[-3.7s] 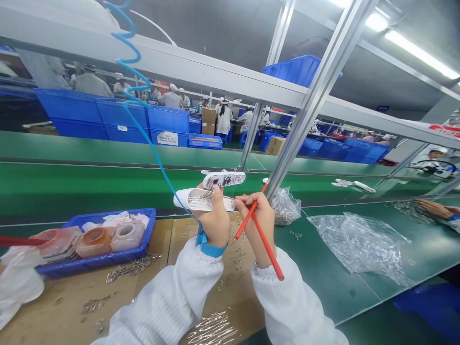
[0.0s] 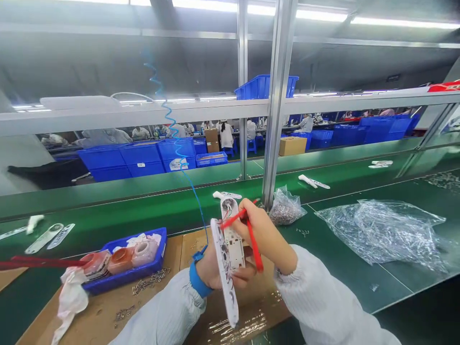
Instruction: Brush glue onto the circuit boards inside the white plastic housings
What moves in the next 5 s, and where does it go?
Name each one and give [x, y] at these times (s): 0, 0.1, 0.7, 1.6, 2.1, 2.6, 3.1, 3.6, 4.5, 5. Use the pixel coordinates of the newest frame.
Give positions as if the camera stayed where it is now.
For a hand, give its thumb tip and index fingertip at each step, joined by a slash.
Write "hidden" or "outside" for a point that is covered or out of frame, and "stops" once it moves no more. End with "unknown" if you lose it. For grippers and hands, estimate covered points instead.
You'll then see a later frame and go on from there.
pair of red-handled brushes: [246, 222] [245, 220] [260, 253] [247, 289] [251, 239] [242, 236] [226, 247] [220, 254] [226, 249] [245, 248]
white housing with circuit board: [229, 249] [236, 245] [208, 215] [202, 216] [203, 219] [205, 220] [201, 219] [195, 216] [194, 218] [208, 220]
left hand: [232, 227]/[249, 249] [221, 220]/[248, 237] [215, 209]/[214, 205] [204, 208]/[205, 205] [206, 211]/[204, 209] [209, 215]/[205, 212] [205, 214]/[200, 213] [172, 213]/[195, 204] [190, 217]/[188, 206] [210, 219]/[204, 211]
right hand: [231, 218]/[243, 220] [240, 216]/[247, 220] [247, 231]/[249, 241] [239, 277]/[237, 283] [241, 227]/[239, 230] [231, 223]/[233, 226] [224, 226]/[224, 227] [211, 240]/[211, 237] [214, 239]/[217, 229] [227, 224]/[224, 228]

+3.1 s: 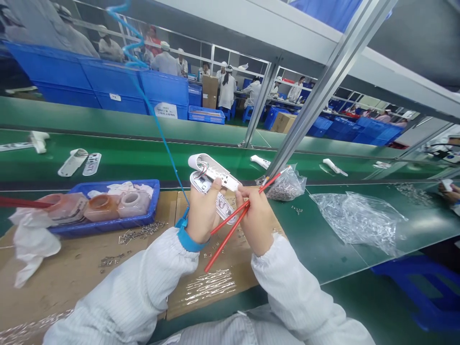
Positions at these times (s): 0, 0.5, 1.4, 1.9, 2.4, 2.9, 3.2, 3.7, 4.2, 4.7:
pair of red-handled brushes: [239, 215] [232, 222] [242, 219] [269, 222] [316, 213] [361, 233] [375, 224] [355, 242] [346, 251] [299, 259]
white housing with circuit board: [213, 180] [208, 176] [210, 177] [225, 183] [216, 182] [231, 198] [225, 193] [224, 192] [216, 188] [217, 190]
left hand: [224, 176]/[214, 173] [179, 166]/[209, 161] [214, 176]/[203, 161] [232, 184]/[219, 172] [226, 176]/[213, 168] [241, 198]/[226, 182] [236, 190]/[220, 179] [233, 190]/[219, 177] [227, 175]/[213, 167] [226, 176]/[214, 167]
right hand: [239, 193]/[237, 194] [223, 206]/[222, 202] [229, 206]/[232, 196] [249, 193]/[241, 196] [311, 197]/[286, 184] [337, 215]/[321, 216] [424, 250]/[367, 256] [350, 250]/[358, 264] [354, 286]/[303, 249] [299, 265]/[288, 270]

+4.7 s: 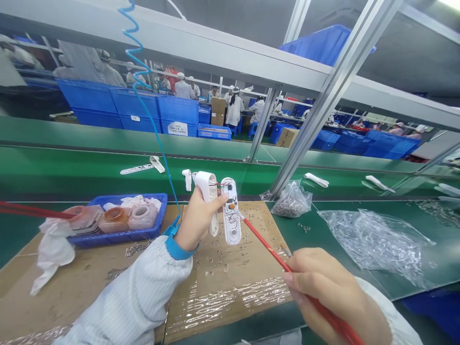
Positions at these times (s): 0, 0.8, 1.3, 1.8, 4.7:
pair of red-handled brushes: [298, 280] [319, 275] [325, 268] [350, 268] [384, 244]
white housing with circuit board: [221, 205] [222, 203] [225, 204] [226, 206] [238, 172]
left hand: [229, 192]/[218, 184] [230, 196]/[218, 185] [232, 199]/[221, 190] [234, 195]/[225, 186] [243, 176]/[238, 169]
right hand: [299, 287]/[287, 292] [285, 259]/[298, 279] [287, 256]/[296, 269] [320, 257]/[321, 266] [367, 232]/[369, 225]

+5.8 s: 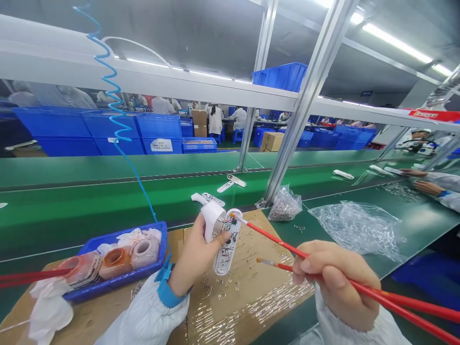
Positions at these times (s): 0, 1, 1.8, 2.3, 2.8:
pair of red-handled brushes: [341, 280] [277, 276] [330, 240] [286, 234] [262, 231]
white housing with circuit board: [221, 233] [215, 226] [214, 224] [214, 224] [211, 220]
left hand: [229, 228]/[218, 215] [221, 219]/[212, 210] [220, 212]/[213, 207] [220, 211]/[213, 207] [215, 209]/[209, 204]
right hand: [326, 273]/[298, 275] [279, 284]/[288, 307] [309, 234]/[301, 228] unknown

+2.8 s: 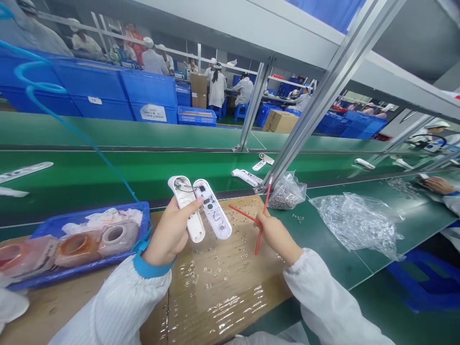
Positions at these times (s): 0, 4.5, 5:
pair of red-handled brushes: [259, 220] [445, 260] [275, 239]
white housing with circuit board: [200, 208] [338, 235] [338, 235]
white housing with circuit board: hidden [136, 139] [183, 198]
left hand: [205, 196]/[199, 188] [143, 119]/[137, 118] [197, 188]/[185, 177]
right hand: [258, 220]/[259, 227] [429, 242]/[378, 231] [260, 233]/[258, 233]

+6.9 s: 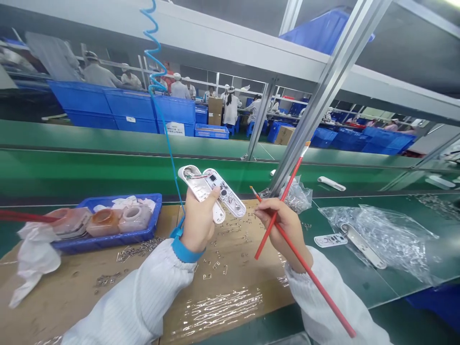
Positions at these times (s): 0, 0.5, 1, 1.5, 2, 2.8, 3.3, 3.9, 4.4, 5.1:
pair of red-handled brushes: [280, 225] [250, 221] [234, 222] [228, 228] [219, 235] [376, 229] [367, 223] [360, 212] [347, 216] [354, 212]
white housing with circuit board: [212, 192] [203, 190] [193, 194] [192, 198] [187, 191] [227, 196] [228, 201] [220, 198] [221, 201] [222, 196]
left hand: [221, 185]/[210, 177] [212, 185]/[195, 177] [209, 188]/[193, 182] [210, 194]/[200, 190] unknown
right hand: [258, 211]/[257, 209] [239, 214]/[235, 215] [228, 215]/[224, 219] [224, 211]/[223, 221] [213, 222]/[210, 216] [401, 232]/[355, 228] [359, 213]/[336, 216] [313, 195]/[309, 190] [308, 194]/[311, 190] [332, 197]/[321, 188]

